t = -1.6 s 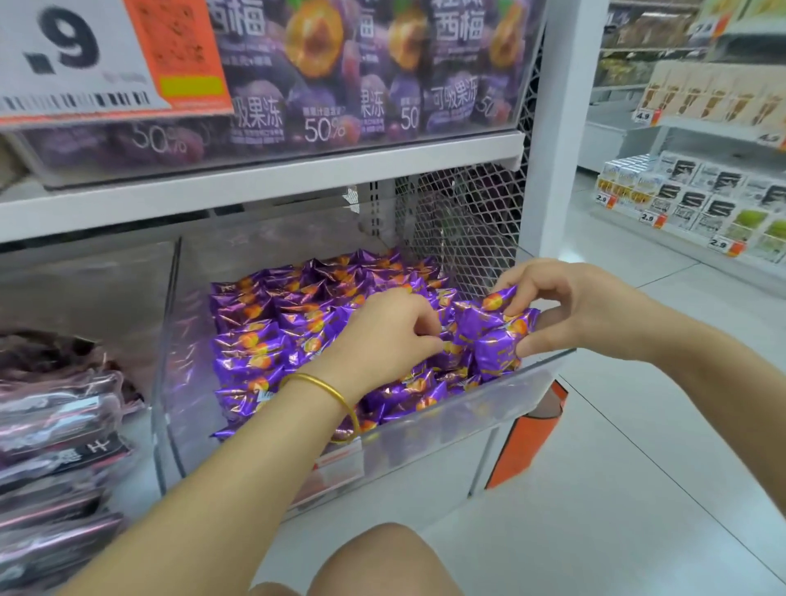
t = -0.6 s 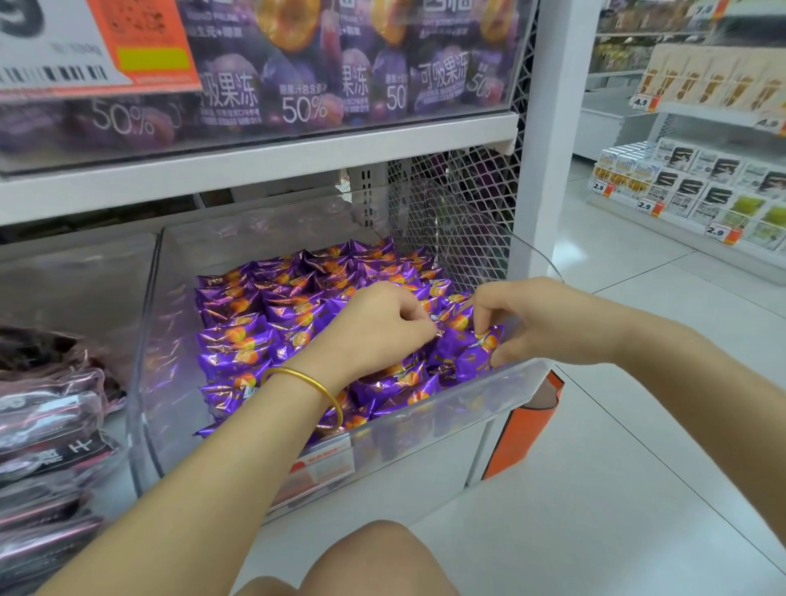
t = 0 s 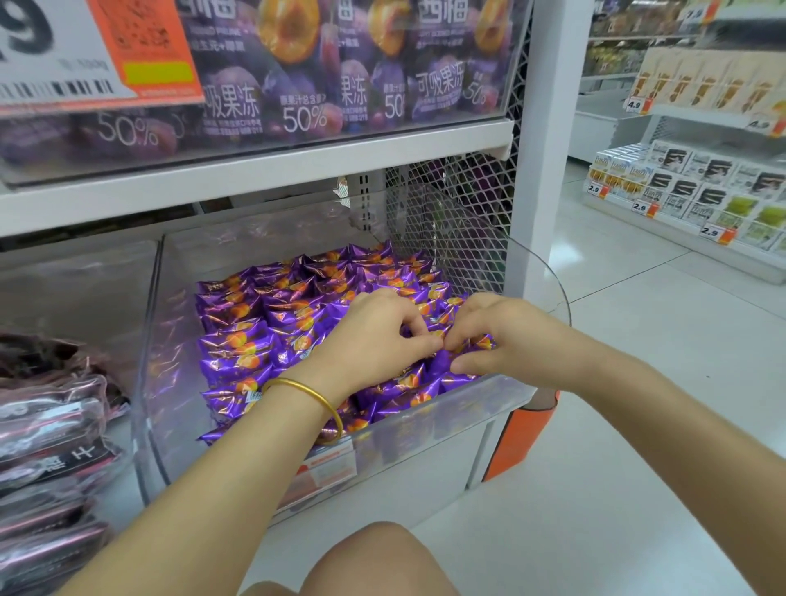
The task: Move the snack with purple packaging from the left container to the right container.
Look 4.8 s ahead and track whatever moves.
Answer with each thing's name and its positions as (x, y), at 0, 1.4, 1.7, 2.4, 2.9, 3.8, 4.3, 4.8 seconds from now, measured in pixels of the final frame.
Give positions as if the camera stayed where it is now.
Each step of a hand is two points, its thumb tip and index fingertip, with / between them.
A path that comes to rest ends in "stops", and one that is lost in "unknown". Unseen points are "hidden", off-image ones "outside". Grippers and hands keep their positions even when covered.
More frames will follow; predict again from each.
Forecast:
purple snack packet: hidden outside outside outside outside (297, 296) (404, 242) (398, 255)
purple snack packet: hidden outside outside outside outside (323, 296) (406, 241) (404, 254)
left hand: (445, 331)/(429, 339) outside outside outside outside (323, 307)/(295, 287) (386, 264)/(378, 240) (382, 264)/(379, 246)
right hand: (443, 368)/(435, 352) outside outside outside outside (308, 350)/(299, 291) (413, 247)/(399, 215) (406, 245)/(399, 221)

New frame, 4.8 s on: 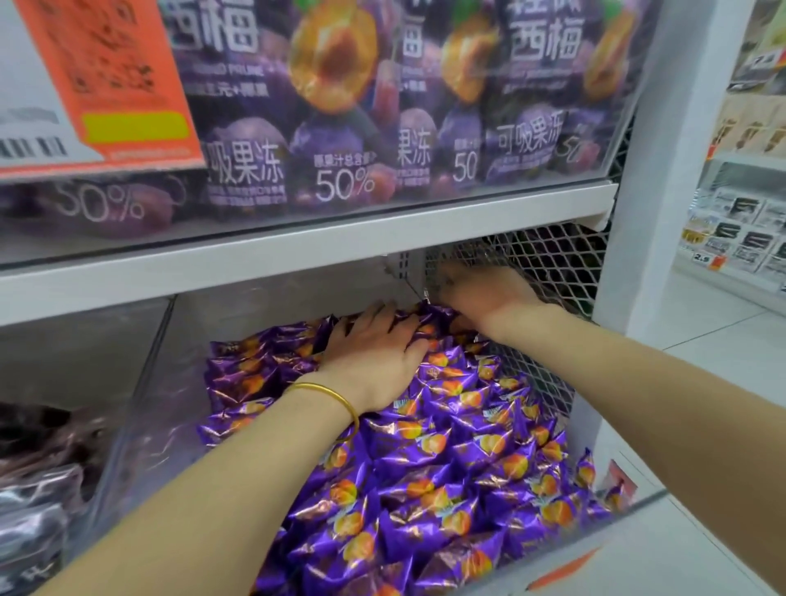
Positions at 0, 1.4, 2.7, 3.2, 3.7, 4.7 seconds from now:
purple snack packet: hidden outside (38, 451) outside outside (259, 403)
left hand: (423, 334)/(420, 308) outside unknown
right hand: (450, 308)/(443, 279) outside unknown

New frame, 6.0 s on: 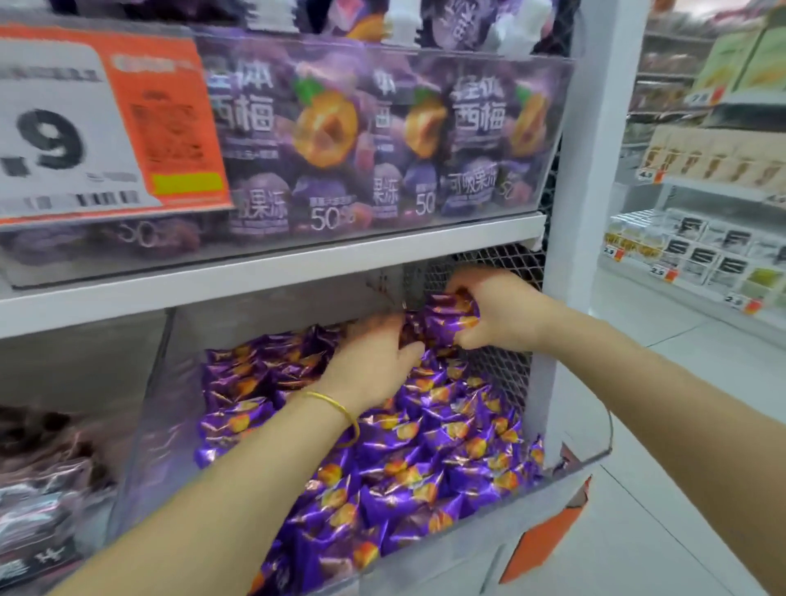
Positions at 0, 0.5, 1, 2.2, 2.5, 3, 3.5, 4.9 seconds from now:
purple snack packet: (450, 317) (429, 330) (438, 321) hidden hidden hidden hidden hidden
purple snack packet: (452, 313) (434, 332) (443, 322) hidden hidden hidden hidden hidden
left hand: (422, 340)/(408, 320) (418, 362)/(408, 328) (420, 359)/(405, 329) outside outside outside outside outside
right hand: (455, 338)/(447, 297) (438, 358)/(422, 328) (461, 326)/(444, 303) outside outside outside outside outside

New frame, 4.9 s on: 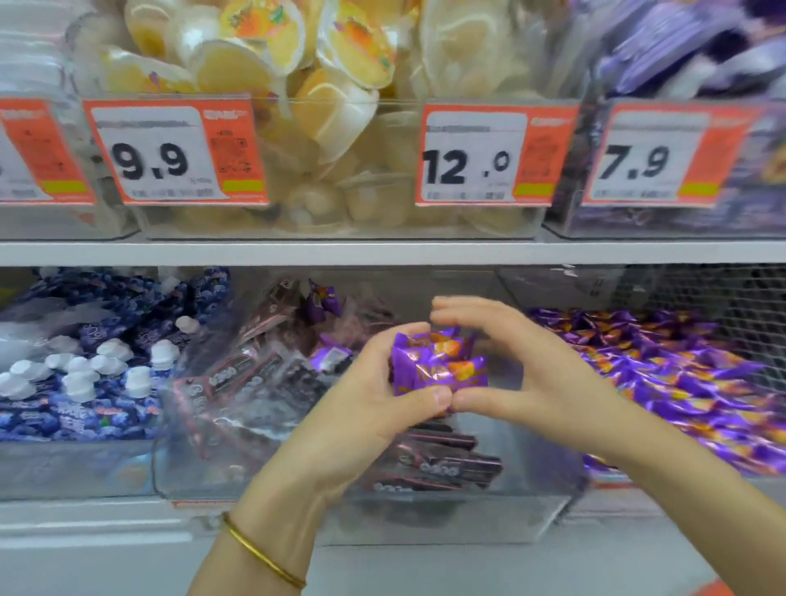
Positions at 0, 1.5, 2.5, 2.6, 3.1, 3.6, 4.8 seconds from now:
purple snack packet: (440, 350) (730, 360) hidden hidden hidden hidden hidden
purple snack packet: (437, 370) (726, 369) hidden hidden hidden hidden hidden
purple snack packet: (329, 358) (329, 358) (329, 358) (329, 358) (329, 358) (329, 317) (305, 338)
pair of purple snack packets: (323, 302) (323, 302) (323, 302) (323, 302) (323, 302) (344, 296) (374, 275)
left hand: (459, 401)/(439, 333) (723, 392)/(720, 362) (565, 364)/(573, 345) (472, 370)/(484, 351) (265, 343)/(271, 312) (262, 338)/(263, 310) (304, 327)/(306, 325)
right hand: (451, 400)/(433, 328) (748, 382)/(725, 356) (659, 375)/(620, 347) (543, 366)/(502, 346) (330, 371)/(301, 320) (329, 321)/(331, 296) (342, 281)/(359, 269)

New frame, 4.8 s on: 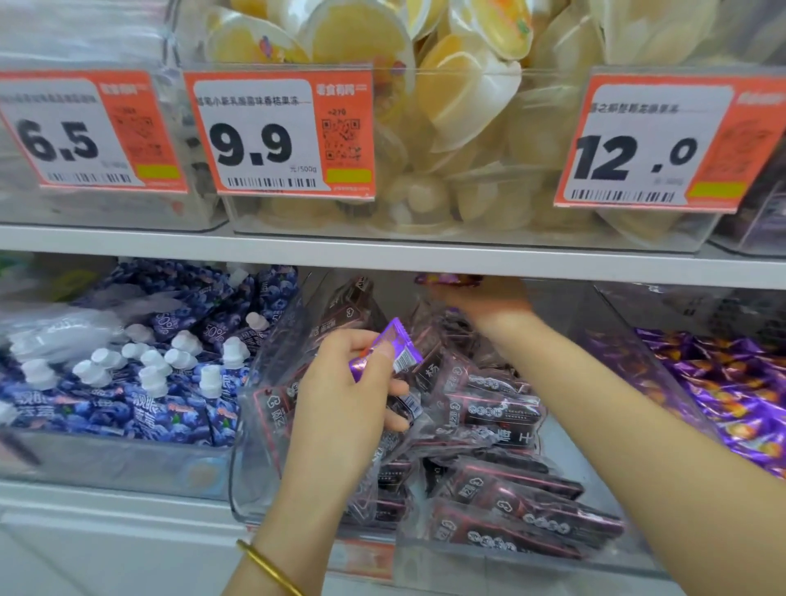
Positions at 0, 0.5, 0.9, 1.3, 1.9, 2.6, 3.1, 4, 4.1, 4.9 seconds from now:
purple snack packet: (388, 351) (472, 393) (501, 388) (497, 382) (518, 386) (526, 387) (512, 378) outside outside outside
pair of purple snack packets: (447, 280) (589, 345) (592, 353) (585, 345) (565, 356) (552, 362) (537, 381) outside outside outside
left hand: (387, 340)/(390, 337) (470, 392)/(466, 369) (500, 389)/(499, 373) (474, 357)/(492, 339) (525, 394)/(524, 354) (542, 375)/(540, 366) (532, 383)/(528, 366) outside outside outside
right hand: (419, 286)/(436, 273) (614, 396)/(584, 343) (618, 402)/(594, 349) (624, 368)/(592, 342) (604, 369)/(552, 350) (586, 395)/(555, 361) (558, 424)/(562, 372) outside outside outside

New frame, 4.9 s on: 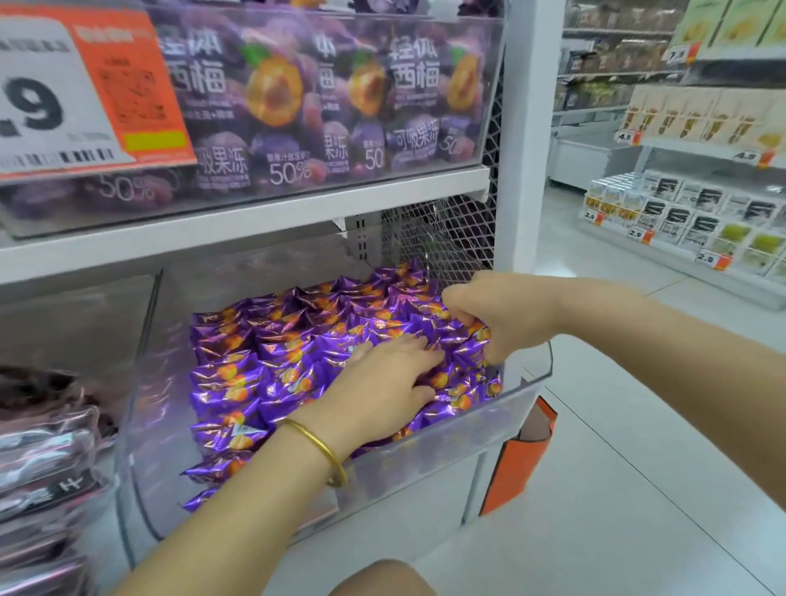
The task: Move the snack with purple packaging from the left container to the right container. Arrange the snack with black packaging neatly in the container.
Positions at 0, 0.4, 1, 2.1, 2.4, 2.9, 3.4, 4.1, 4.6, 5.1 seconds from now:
purple snack packet: (467, 332) (457, 345) (457, 335) hidden hidden hidden hidden hidden hidden hidden
pair of purple snack packets: (469, 332) (460, 345) (459, 335) hidden hidden hidden hidden hidden hidden hidden
bunch of black snack packets: (43, 553) (43, 553) (43, 553) (43, 553) (43, 553) (10, 588) (84, 542) (137, 523) (127, 535) (130, 541)
left hand: (432, 381)/(445, 339) (434, 371)/(440, 344) (431, 365)/(436, 335) outside outside outside outside outside/(14, 478) outside (18, 504)/(39, 465)
right hand: (483, 355)/(469, 321) (478, 366)/(448, 333) (482, 327)/(437, 285) (67, 438)/outside outside outside outside outside outside (7, 562)/outside

